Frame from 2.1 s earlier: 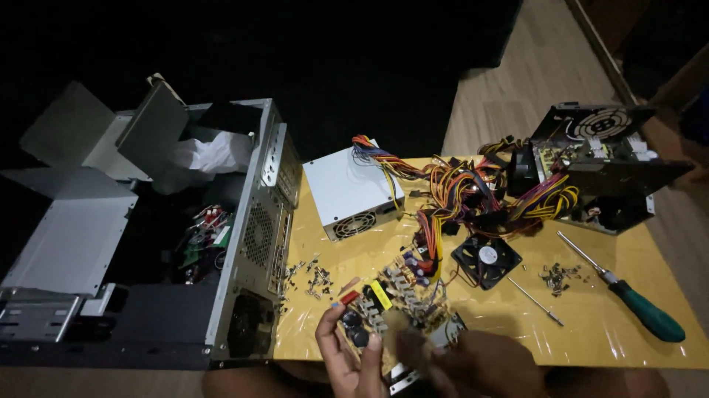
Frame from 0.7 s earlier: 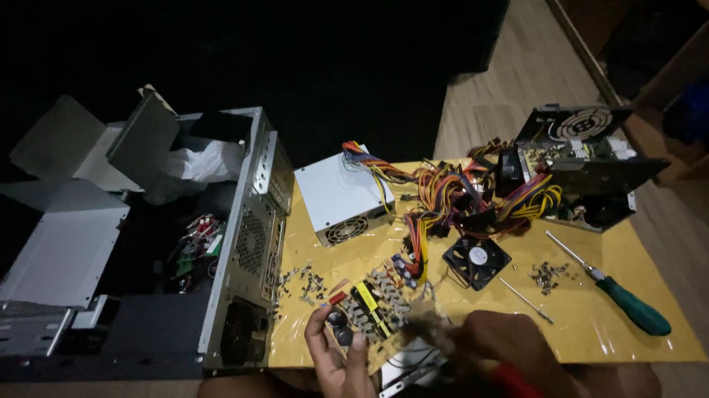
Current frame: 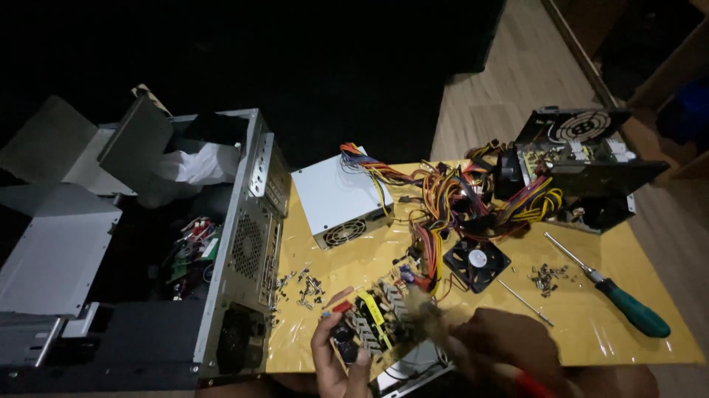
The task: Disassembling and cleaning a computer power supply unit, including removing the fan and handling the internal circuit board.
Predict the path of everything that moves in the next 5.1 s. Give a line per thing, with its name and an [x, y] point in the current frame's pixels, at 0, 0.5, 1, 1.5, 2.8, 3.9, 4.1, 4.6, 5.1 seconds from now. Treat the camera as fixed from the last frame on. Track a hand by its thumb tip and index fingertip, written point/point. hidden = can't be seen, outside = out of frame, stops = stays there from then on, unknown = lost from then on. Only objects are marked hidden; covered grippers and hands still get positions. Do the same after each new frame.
paintbrush with red-tipped wooden handle: [471, 354] [504, 338] [472, 343] [486, 348] [517, 303] [496, 357] [471, 377] [433, 358] [435, 373]
left hand: [366, 347]/[344, 314] [380, 354]/[355, 333] [364, 344]/[338, 314] [349, 337]/[325, 301] [361, 341]/[336, 303] [368, 335]/[336, 299] [374, 334]/[342, 300] [381, 335]/[352, 305] [379, 330]/[353, 307]
right hand: [447, 344]/[471, 358] [471, 322]/[466, 320] [453, 332]/[454, 317] [449, 337]/[459, 337] [466, 298]/[457, 292] [424, 328]/[431, 319] [423, 361]/[419, 334] [434, 339]/[422, 326] [420, 375]/[394, 347]

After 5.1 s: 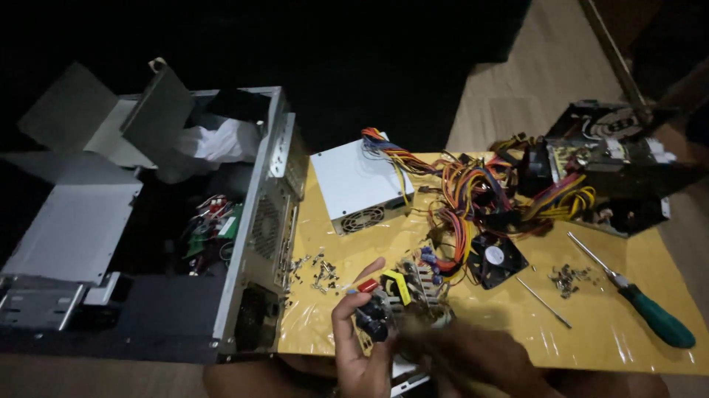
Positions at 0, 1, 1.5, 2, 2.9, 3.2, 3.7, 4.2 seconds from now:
paintbrush with red-tipped wooden handle: [454, 370] [510, 335] [500, 328] [497, 328] [491, 374] [509, 360] [455, 371] [519, 355]
power supply circuit board with wires: [399, 298] [393, 296] [396, 312] [390, 322] [398, 325] [403, 330] stops
left hand: [401, 324]/[376, 299] [394, 331]/[378, 290] [354, 325]/[383, 272] [322, 293]/[394, 262] [353, 310]/[396, 257] [356, 319]/[400, 262] [362, 314]/[406, 259] [358, 321]/[402, 265]
right hand: [438, 371]/[414, 341] [473, 336]/[456, 319] [465, 330]/[461, 330] [457, 339]/[441, 328] [452, 347]/[454, 342] [461, 347]/[465, 346] [455, 378]/[442, 353] [478, 331]/[467, 310]

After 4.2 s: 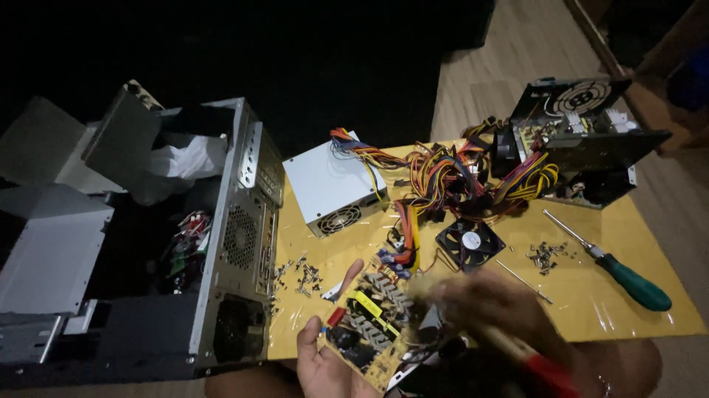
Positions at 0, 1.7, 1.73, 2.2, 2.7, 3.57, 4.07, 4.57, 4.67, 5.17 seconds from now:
paintbrush with red-tipped wooden handle: [493, 337] hidden hidden [463, 306] [481, 280] [498, 306] [476, 326] [472, 325] [460, 326] [472, 330]
power supply circuit board with wires: [372, 324] [395, 310] [394, 311] [398, 329] [408, 333] [404, 328] [380, 320] [371, 317] stops
left hand: [324, 321]/[368, 262] [362, 396]/[382, 345] [362, 379]/[382, 320] [370, 346]/[389, 271] [380, 376]/[408, 286] [397, 356]/[407, 277] unknown

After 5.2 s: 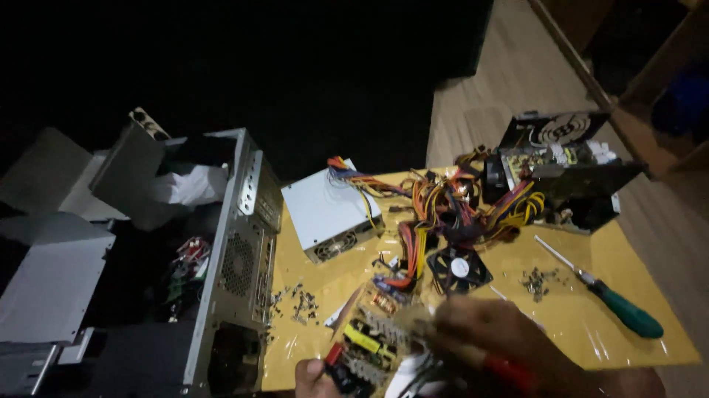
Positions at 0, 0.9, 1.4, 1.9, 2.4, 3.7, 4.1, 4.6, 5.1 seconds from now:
paintbrush with red-tipped wooden handle: [465, 352] [473, 336] [471, 344] [446, 377] [446, 384] [429, 395] [423, 397] outside [483, 347]
power supply circuit board with wires: [369, 341] [365, 332] [377, 331] stops
left hand: [315, 354]/[355, 330] [305, 361]/[313, 347] [324, 358]/[336, 345] [326, 350]/[374, 300] [322, 356]/[348, 307] [325, 351]/[367, 296] [330, 357]/[371, 300] [324, 350]/[350, 304] [324, 351]/[349, 314]
right hand: [435, 350]/[429, 334] [438, 327]/[439, 311] [453, 354]/[443, 329] [430, 381]/[422, 355] [430, 386]/[423, 359] [431, 396]/[422, 369] outside/[411, 380] outside/[422, 393] [441, 345]/[426, 334]

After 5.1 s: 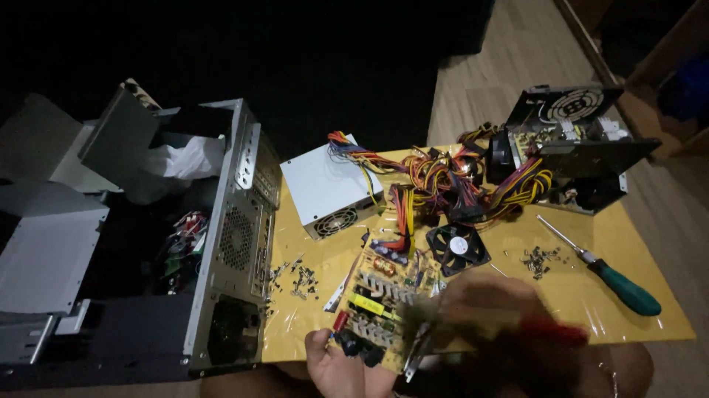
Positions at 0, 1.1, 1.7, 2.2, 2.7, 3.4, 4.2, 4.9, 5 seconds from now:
paintbrush with red-tipped wooden handle: [487, 329] [491, 368] [428, 377] [444, 379] [450, 377] [453, 366] [491, 335] [529, 338] [522, 353]
power supply circuit board with wires: [379, 308] [389, 321] [393, 317] [396, 325] [402, 333] [400, 331] [391, 325] [364, 326] [368, 325]
left hand: [325, 331]/[350, 296] [351, 358]/[385, 267] [369, 357]/[382, 268] [369, 368]/[379, 272] [378, 386]/[400, 280] [384, 387]/[395, 288] [355, 377]/[381, 281] [318, 345]/[360, 281] unknown
right hand: [444, 327]/[430, 316] [489, 366]/[474, 359] [465, 376]/[460, 371] [459, 383]/[457, 364] [451, 367]/[446, 349] [452, 366]/[450, 354] [442, 319]/[438, 302] [510, 332]/[508, 314] [507, 332]/[511, 319]

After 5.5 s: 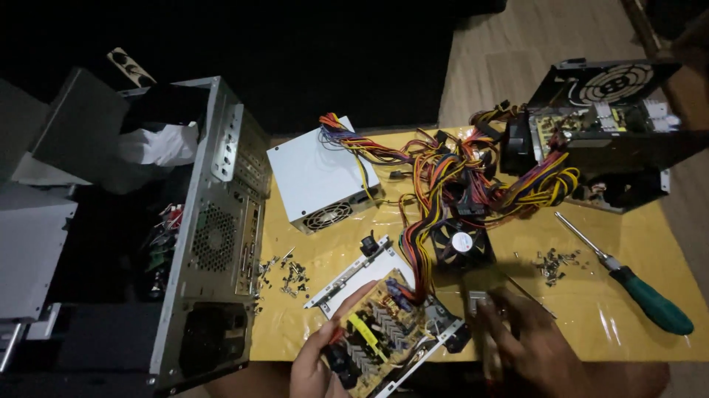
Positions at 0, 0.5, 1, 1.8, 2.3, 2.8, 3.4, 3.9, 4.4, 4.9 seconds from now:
paintbrush with red-tipped wooden handle: [487, 348] [486, 338] [490, 330] stops
power supply circuit board with wires: [372, 329] [369, 330] [370, 335] [355, 322] [356, 324] [363, 318] [374, 319] [378, 318] [374, 313] [377, 312]
open metal power supply casing base: [388, 315] [388, 315] [388, 315] [388, 315] [348, 350] [355, 340] [352, 336] [376, 337] [377, 339] [371, 335]
left hand: [335, 323]/[373, 288] [325, 303]/[362, 289] [334, 310]/[360, 303] [315, 349]/[311, 323] [305, 330]/[310, 302] [312, 290]/[327, 273] [359, 349]/[347, 297] [366, 351]/[365, 310] [368, 344]/[352, 309] [367, 346]/[353, 298]
right hand: [492, 322]/[490, 301] [495, 335]/[489, 316] [414, 270]/[396, 265] [405, 266]/[395, 246] [404, 263]/[388, 245] [412, 272]/[400, 253] [449, 363]/[442, 325] [463, 377]/[447, 351] [463, 375]/[452, 353] [450, 374]/[448, 351]

